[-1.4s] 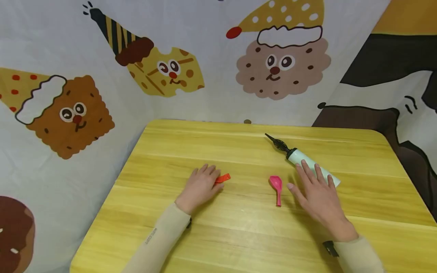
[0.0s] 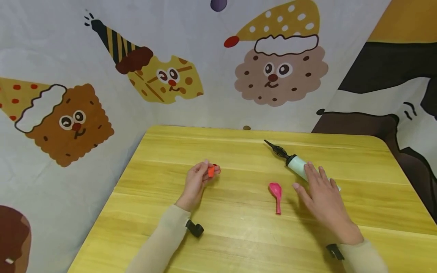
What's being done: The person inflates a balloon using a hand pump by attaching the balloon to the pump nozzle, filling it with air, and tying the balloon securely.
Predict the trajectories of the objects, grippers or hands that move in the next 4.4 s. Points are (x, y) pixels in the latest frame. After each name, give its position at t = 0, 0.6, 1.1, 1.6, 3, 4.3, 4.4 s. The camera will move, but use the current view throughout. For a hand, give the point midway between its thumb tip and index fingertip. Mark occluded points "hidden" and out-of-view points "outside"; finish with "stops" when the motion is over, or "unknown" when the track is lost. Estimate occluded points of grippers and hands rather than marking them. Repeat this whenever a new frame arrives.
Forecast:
orange balloon: (211, 171) (214, 170) (216, 168) (217, 166) (214, 165) (212, 160) (213, 159)
mint green hand pump with black nozzle: (300, 167) (303, 169) (300, 171) (279, 185) (256, 196) (253, 192) (253, 192)
right hand: (303, 175) (310, 174) (308, 179) (288, 192) (266, 200) (259, 199) (259, 199)

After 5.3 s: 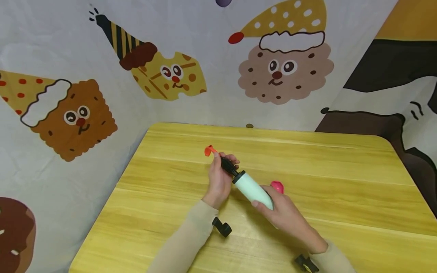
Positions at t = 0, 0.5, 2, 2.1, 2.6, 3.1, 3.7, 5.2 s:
mint green hand pump with black nozzle: (250, 188) (251, 185) (246, 187) (247, 186) (244, 187) (243, 190) (245, 186) (240, 190)
right hand: (256, 196) (258, 193) (253, 194) (253, 195) (249, 194) (248, 198) (249, 200) (245, 203)

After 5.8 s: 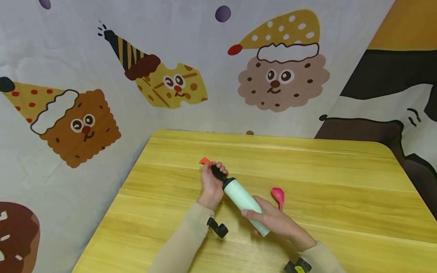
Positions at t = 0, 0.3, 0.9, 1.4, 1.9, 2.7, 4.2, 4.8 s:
orange balloon: (205, 162) (205, 159) (204, 162) (207, 161) (200, 145) (196, 146) (195, 137) (189, 144)
mint green hand pump with black nozzle: (240, 196) (240, 194) (239, 197) (241, 196) (241, 197) (236, 196) (232, 191) (230, 197)
left hand: (212, 162) (215, 158) (215, 162) (215, 162) (212, 154) (209, 155) (209, 153) (204, 159)

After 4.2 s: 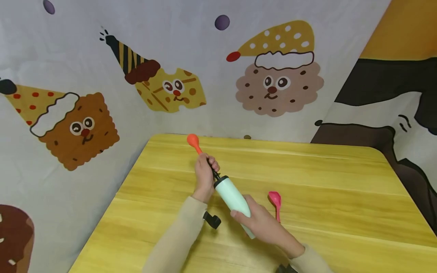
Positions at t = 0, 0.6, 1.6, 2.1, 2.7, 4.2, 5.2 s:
orange balloon: (193, 140) (188, 147) (191, 155) (184, 152) (186, 154) (190, 148) (190, 153)
mint green hand pump with black nozzle: (230, 194) (228, 200) (235, 207) (230, 203) (231, 205) (231, 197) (228, 200)
left hand: (207, 156) (203, 162) (207, 168) (200, 164) (202, 166) (205, 163) (206, 167)
right hand: (235, 207) (233, 211) (242, 218) (239, 215) (238, 215) (238, 207) (235, 209)

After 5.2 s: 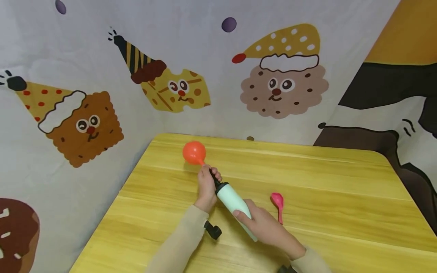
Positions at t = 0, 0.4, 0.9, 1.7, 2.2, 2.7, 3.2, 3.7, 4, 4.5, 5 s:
orange balloon: (194, 153) (184, 150) (197, 157) (179, 155) (194, 158) (183, 151) (195, 155) (182, 154) (181, 155) (189, 157) (183, 159)
mint green hand pump with black nozzle: (231, 200) (238, 209) (235, 205) (234, 210) (230, 202) (237, 208) (233, 201) (235, 209) (234, 209) (233, 203) (238, 213)
left hand: (210, 167) (201, 163) (212, 173) (196, 166) (209, 169) (200, 163) (211, 170) (199, 166) (201, 168) (208, 172) (201, 171)
right hand: (238, 209) (249, 222) (239, 214) (244, 223) (237, 211) (248, 221) (238, 209) (247, 221) (244, 220) (238, 213) (248, 228)

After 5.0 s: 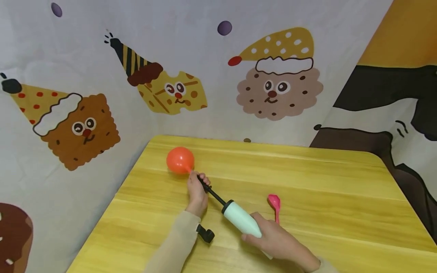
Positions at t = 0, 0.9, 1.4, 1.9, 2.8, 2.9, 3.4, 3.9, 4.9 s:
orange balloon: (180, 161) (179, 154) (195, 159) (176, 154) (185, 155) (177, 156) (177, 163) (185, 163) (186, 163)
mint green hand pump with black nozzle: (235, 215) (233, 210) (236, 207) (234, 209) (229, 206) (231, 209) (233, 215) (228, 207) (229, 209)
left hand: (198, 173) (197, 167) (212, 176) (195, 167) (201, 170) (195, 169) (198, 176) (204, 178) (206, 179)
right hand: (244, 229) (243, 225) (240, 217) (244, 222) (237, 219) (242, 224) (243, 230) (233, 216) (235, 218)

